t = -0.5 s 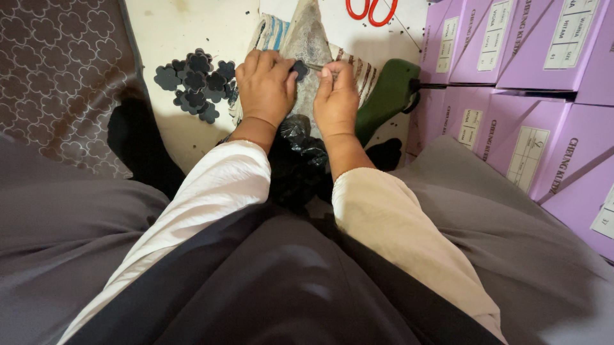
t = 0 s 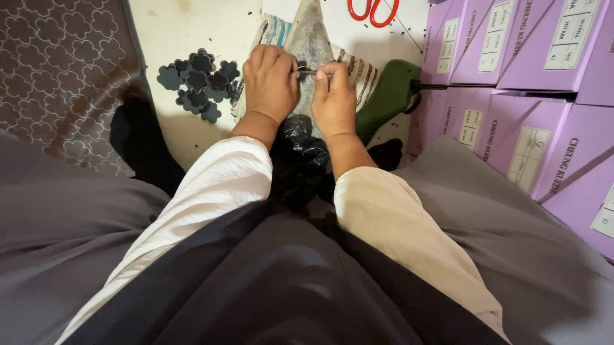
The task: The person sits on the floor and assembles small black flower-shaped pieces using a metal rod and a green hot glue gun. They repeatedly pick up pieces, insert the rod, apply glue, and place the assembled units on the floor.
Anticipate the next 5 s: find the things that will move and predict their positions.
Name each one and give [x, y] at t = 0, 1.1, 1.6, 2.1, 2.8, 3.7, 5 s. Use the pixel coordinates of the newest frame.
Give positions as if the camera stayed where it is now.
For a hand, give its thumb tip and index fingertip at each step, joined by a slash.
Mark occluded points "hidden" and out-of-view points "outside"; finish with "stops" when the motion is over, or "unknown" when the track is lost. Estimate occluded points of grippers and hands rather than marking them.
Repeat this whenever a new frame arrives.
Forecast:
left hand: [296, 75]/[295, 69] [296, 78]/[297, 64] [292, 74]/[270, 41] [293, 75]/[269, 40] [294, 76]/[268, 40] [296, 78]/[301, 63] [289, 86]/[270, 49]
right hand: [320, 73]/[325, 70] [321, 69]/[323, 70] [317, 70]/[323, 67] [314, 73]/[321, 66] [315, 76]/[321, 68] [314, 71]/[320, 64] [309, 72]/[313, 64]

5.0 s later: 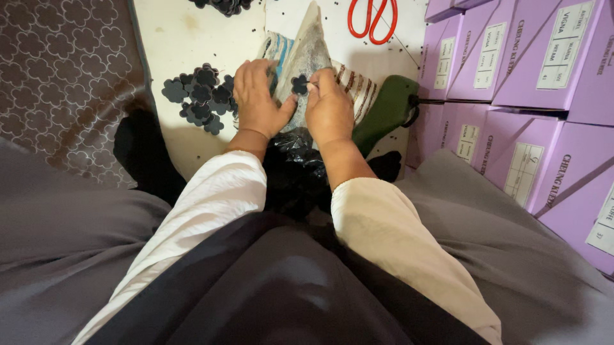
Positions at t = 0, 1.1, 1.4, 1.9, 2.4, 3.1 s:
green tool with black strap: [387, 110] [389, 108] [386, 112] [377, 91] [334, 74] [357, 54]
left hand: [291, 100]/[273, 65] [308, 88]/[307, 82] [308, 87]/[307, 81] [309, 82]/[311, 77] stops
right hand: [311, 87]/[315, 79] [381, 106]/[418, 130] [359, 112]/[399, 123] [358, 89]/[360, 92] [319, 108]/[351, 62] [320, 95]/[374, 54]

